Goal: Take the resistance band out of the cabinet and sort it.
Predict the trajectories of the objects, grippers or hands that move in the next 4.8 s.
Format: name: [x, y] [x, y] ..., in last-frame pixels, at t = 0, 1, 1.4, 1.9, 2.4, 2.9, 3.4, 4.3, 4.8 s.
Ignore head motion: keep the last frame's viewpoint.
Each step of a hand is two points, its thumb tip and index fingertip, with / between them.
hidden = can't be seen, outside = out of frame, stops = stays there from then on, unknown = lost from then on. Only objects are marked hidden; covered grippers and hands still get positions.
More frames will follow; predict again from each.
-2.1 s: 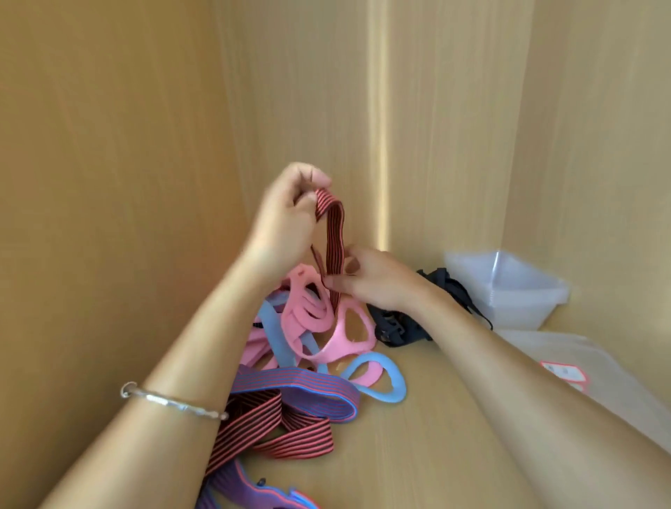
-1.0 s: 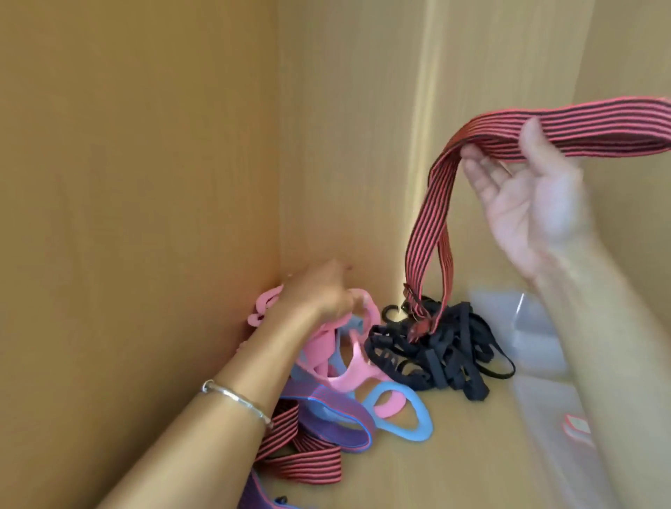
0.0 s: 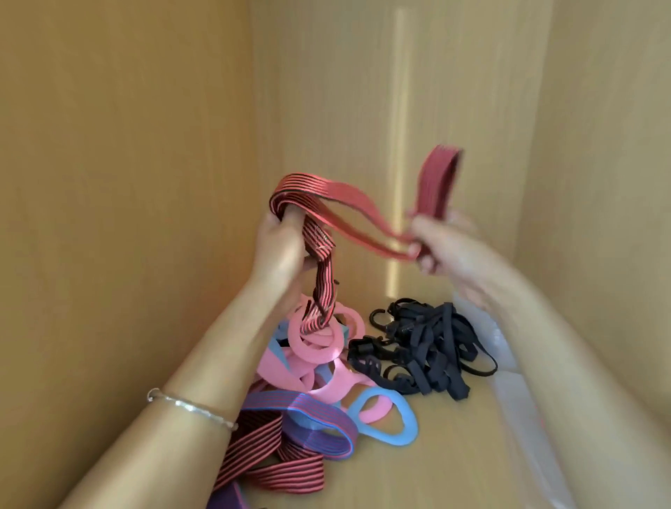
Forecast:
red and black striped resistance band: [335, 205] [270, 478] [288, 472] outside outside outside [299, 429] stops
purple striped resistance band: [309, 422] [309, 422] outside outside outside [319, 445] stops
bunch of pink and blue rubber pull bands: [325, 362] [325, 362] [308, 359] [306, 362] [298, 358] [298, 358] [298, 358] [312, 360] [298, 347]
left hand: [304, 201]/[315, 205] [216, 417]/[241, 342] [314, 416]/[304, 385] [269, 494]/[263, 499] [294, 442]/[287, 413] outside/[303, 440] [356, 436]/[320, 436] [311, 317]/[305, 315] [278, 281]/[273, 260]
right hand: [406, 235]/[400, 224] [290, 378]/[295, 383] [320, 415]/[297, 427] [324, 401]/[305, 405] [315, 460]/[312, 445] [303, 467]/[308, 465] [307, 438]/[323, 457] [349, 320]/[384, 344] [329, 328]/[321, 335]

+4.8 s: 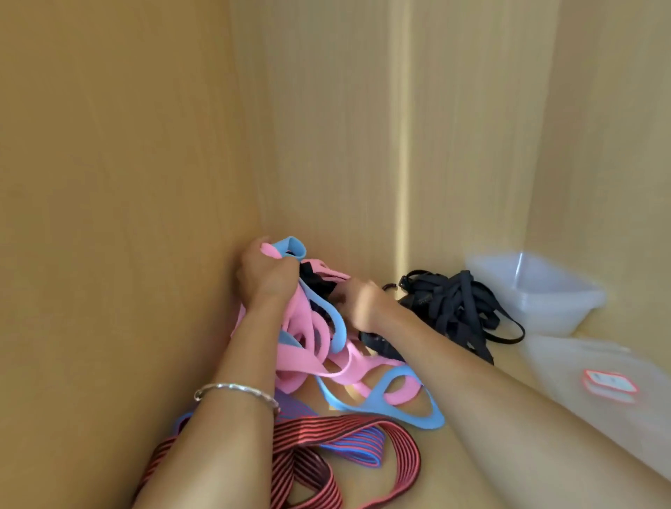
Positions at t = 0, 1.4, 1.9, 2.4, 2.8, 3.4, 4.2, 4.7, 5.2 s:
bunch of pink and blue rubber pull bands: [309, 331] [331, 333] [313, 333] [324, 337] [306, 328] stops
bundle of black elastic cords: [446, 313] [414, 306] [414, 314] [434, 296] [444, 303] [434, 320] [451, 315] [446, 325] [436, 308]
left hand: [280, 262]/[272, 240] [374, 237]/[379, 254] [360, 248]/[352, 259] [300, 263]/[266, 220] [431, 256]/[419, 216] [400, 262]/[406, 264] [429, 303]/[436, 282] [432, 330]/[431, 318] [400, 297]/[388, 293]
right hand: [340, 307]/[332, 316] [387, 223]/[373, 221] [364, 257]/[365, 252] [408, 158]/[398, 167] [414, 123]/[391, 139] [416, 271]/[420, 277] [437, 286]/[436, 285] [419, 310]/[420, 302] [436, 303]/[427, 299]

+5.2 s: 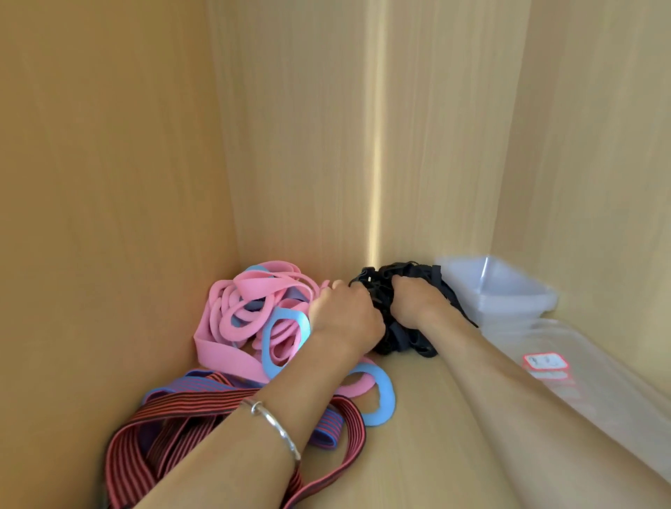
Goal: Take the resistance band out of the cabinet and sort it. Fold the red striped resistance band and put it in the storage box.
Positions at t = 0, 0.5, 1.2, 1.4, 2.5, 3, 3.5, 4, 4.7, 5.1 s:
red and black striped resistance band: [199, 407] [199, 407] [199, 407] [199, 407] [199, 407] [199, 407] [199, 407] [234, 437] [221, 398] [227, 325]
bundle of black elastic cords: [401, 307] [410, 310] [406, 307] [408, 323] stops
clear plastic storage box: [496, 291] [496, 291] [496, 291] [496, 291] [490, 300] [491, 302] [448, 356] [501, 504] outside outside
left hand: [364, 295]/[354, 291] [406, 329]/[387, 294] [383, 318]/[387, 310] [368, 307]/[374, 305] [372, 376]/[367, 345] [370, 377]/[366, 347] [379, 384]/[358, 377] [296, 497]/[340, 429] [216, 243]/[236, 267] [252, 155]/[232, 125]
right hand: [401, 303]/[394, 298] [391, 279]/[397, 284] [392, 309]/[391, 328] [390, 298]/[385, 312] [503, 307]/[491, 307] [519, 297]/[504, 298] [504, 326]/[493, 329] [545, 415]/[570, 414] [467, 438]/[469, 460] [417, 390]/[483, 424]

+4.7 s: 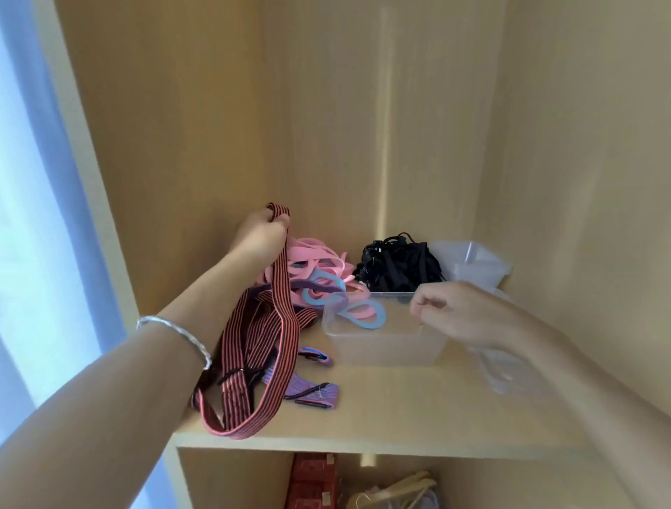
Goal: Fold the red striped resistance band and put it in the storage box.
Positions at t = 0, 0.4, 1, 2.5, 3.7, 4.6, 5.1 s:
red and black striped resistance band: [275, 315] [277, 272] [379, 151] [387, 178] [351, 176] [377, 179] [358, 206]
clear plastic storage box: [386, 329] [402, 328] [414, 311] stops
left hand: [281, 213]/[291, 228] [302, 163]/[289, 145] [396, 170]/[393, 179] [362, 230]/[358, 232] [338, 179]/[340, 195] [371, 192]/[362, 210] [353, 166]/[365, 195]
right hand: [413, 311]/[415, 323] [389, 288]/[426, 311] [341, 219]/[324, 219] [406, 150]/[388, 168] [382, 172]/[364, 198] [392, 169]/[383, 177] [361, 173]/[359, 195]

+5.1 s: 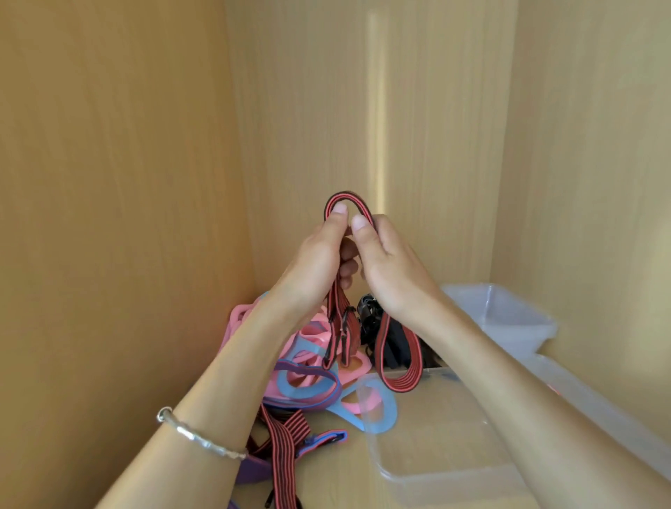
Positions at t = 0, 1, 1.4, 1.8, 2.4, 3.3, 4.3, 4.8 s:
red and black striped resistance band: [351, 252] [369, 264] [352, 245] [345, 242] [350, 247] [389, 272] [400, 268] [377, 250]
left hand: [343, 203]/[361, 242] [363, 209]/[393, 236] [352, 227]/[351, 263] [331, 245]/[320, 264] [347, 210]/[342, 222] [426, 307]/[413, 278] [412, 318]/[404, 302] [372, 264]/[361, 277]
right hand: [354, 213]/[353, 243] [373, 193]/[359, 211] [384, 186]/[379, 231] [364, 242]/[354, 230] [356, 234]/[355, 208] [365, 241]/[362, 216] [395, 236]/[395, 221] [389, 223]/[409, 210]

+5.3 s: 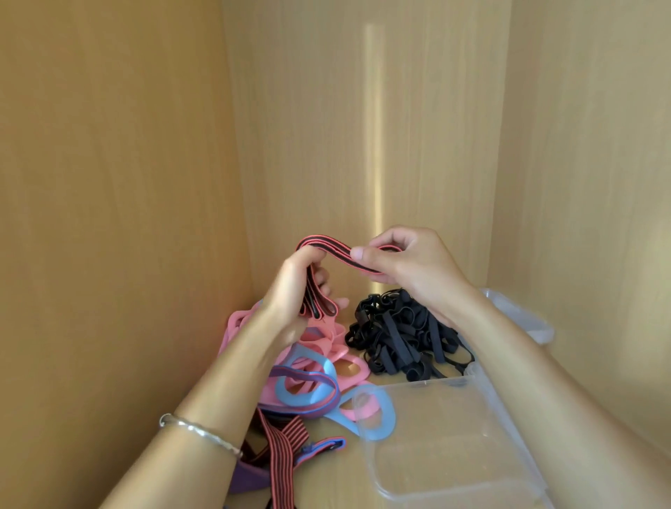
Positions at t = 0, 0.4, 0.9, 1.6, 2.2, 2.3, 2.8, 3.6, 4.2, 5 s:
red and black striped resistance band: [330, 257] [326, 270] [323, 265] [332, 268] [342, 262] [348, 263] [376, 314] [425, 438] [428, 473] [432, 462]
left hand: [325, 253]/[322, 264] [322, 243]/[344, 256] [322, 239]/[330, 252] [328, 230]/[352, 244] [335, 228]/[361, 248] [331, 226]/[365, 252] [377, 324]/[360, 302] [424, 455]/[413, 356] [363, 401]/[400, 373] [370, 368]/[390, 363]
right hand: [348, 251]/[362, 255] [333, 252]/[335, 265] [334, 258]/[327, 270] [333, 264]/[332, 270] [333, 293]/[342, 291] [342, 289]/[350, 292] [390, 336]/[366, 324] [446, 477]/[408, 445] [438, 474]/[417, 472] [409, 409]/[449, 428]

